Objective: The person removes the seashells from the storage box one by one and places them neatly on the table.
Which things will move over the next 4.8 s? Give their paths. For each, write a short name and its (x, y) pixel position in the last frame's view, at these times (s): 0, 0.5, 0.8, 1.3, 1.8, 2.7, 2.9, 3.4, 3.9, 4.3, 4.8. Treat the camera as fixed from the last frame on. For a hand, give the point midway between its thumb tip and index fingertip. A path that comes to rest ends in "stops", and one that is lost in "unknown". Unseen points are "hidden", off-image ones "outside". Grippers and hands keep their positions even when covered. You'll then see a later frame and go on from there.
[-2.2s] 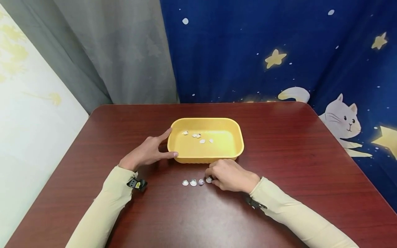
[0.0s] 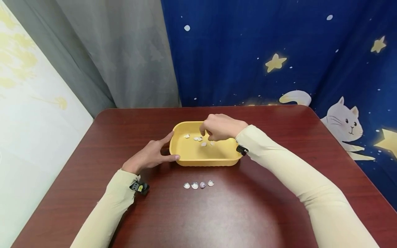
cream seashell with brown edge: (200, 139) (200, 139) (200, 139) (198, 139) (198, 137) (207, 138) (209, 139) (216, 146) (220, 153) (218, 162) (218, 171)
right hand: (203, 138) (198, 136) (197, 138) (196, 139) (194, 139) (206, 139) (207, 140) (214, 147) (219, 156) (216, 164) (218, 174)

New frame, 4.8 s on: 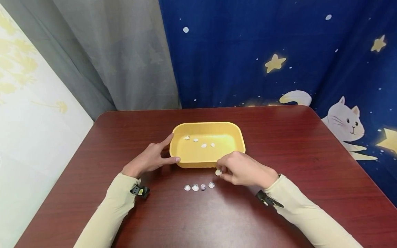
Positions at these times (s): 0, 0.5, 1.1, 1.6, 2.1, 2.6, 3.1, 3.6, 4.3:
cream seashell with brown edge: (218, 173) (218, 179) (219, 182) stops
right hand: (218, 176) (220, 183) (219, 185) (218, 185) (218, 183) (213, 169) (202, 150) (190, 138) (183, 139)

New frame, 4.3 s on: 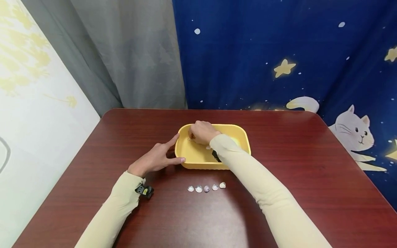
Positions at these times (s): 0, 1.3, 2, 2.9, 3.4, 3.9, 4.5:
small white seashell: (192, 138) (194, 139) (197, 151) (193, 181) (192, 192) (192, 196) (192, 196)
right hand: (189, 139) (189, 138) (192, 154) (190, 183) (189, 194) (191, 197) (189, 197)

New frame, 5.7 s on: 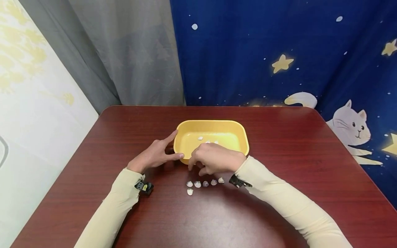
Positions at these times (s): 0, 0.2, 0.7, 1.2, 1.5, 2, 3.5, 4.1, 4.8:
white and lilac seashell: (200, 138) (200, 138) (200, 138) (200, 138) (199, 139) (199, 140) (205, 138) (204, 140) (207, 149)
right hand: (192, 173) (193, 164) (197, 143) (197, 139) (197, 140) (199, 140) (206, 140) (201, 140) (204, 149)

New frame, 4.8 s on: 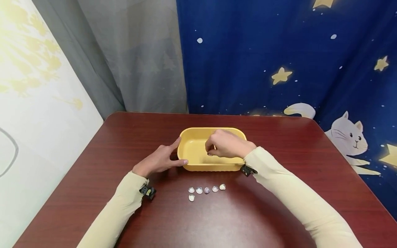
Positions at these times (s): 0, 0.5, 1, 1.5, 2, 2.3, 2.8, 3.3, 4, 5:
white and lilac seashell: (210, 154) (206, 177) (201, 196) stops
right hand: (206, 154) (202, 176) (198, 195) (196, 196) (196, 197) (198, 194) (203, 174) (211, 158) (213, 144) (218, 149)

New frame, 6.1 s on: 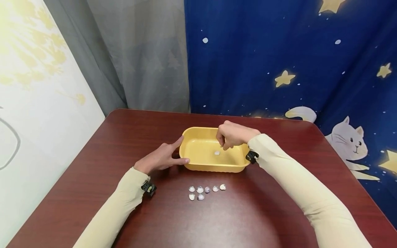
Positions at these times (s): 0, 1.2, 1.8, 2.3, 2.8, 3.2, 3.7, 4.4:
small pale seashell: (222, 147) (220, 169) (213, 194) stops
right hand: (220, 149) (216, 172) (210, 198) (208, 200) (207, 200) (206, 198) (206, 181) (215, 149)

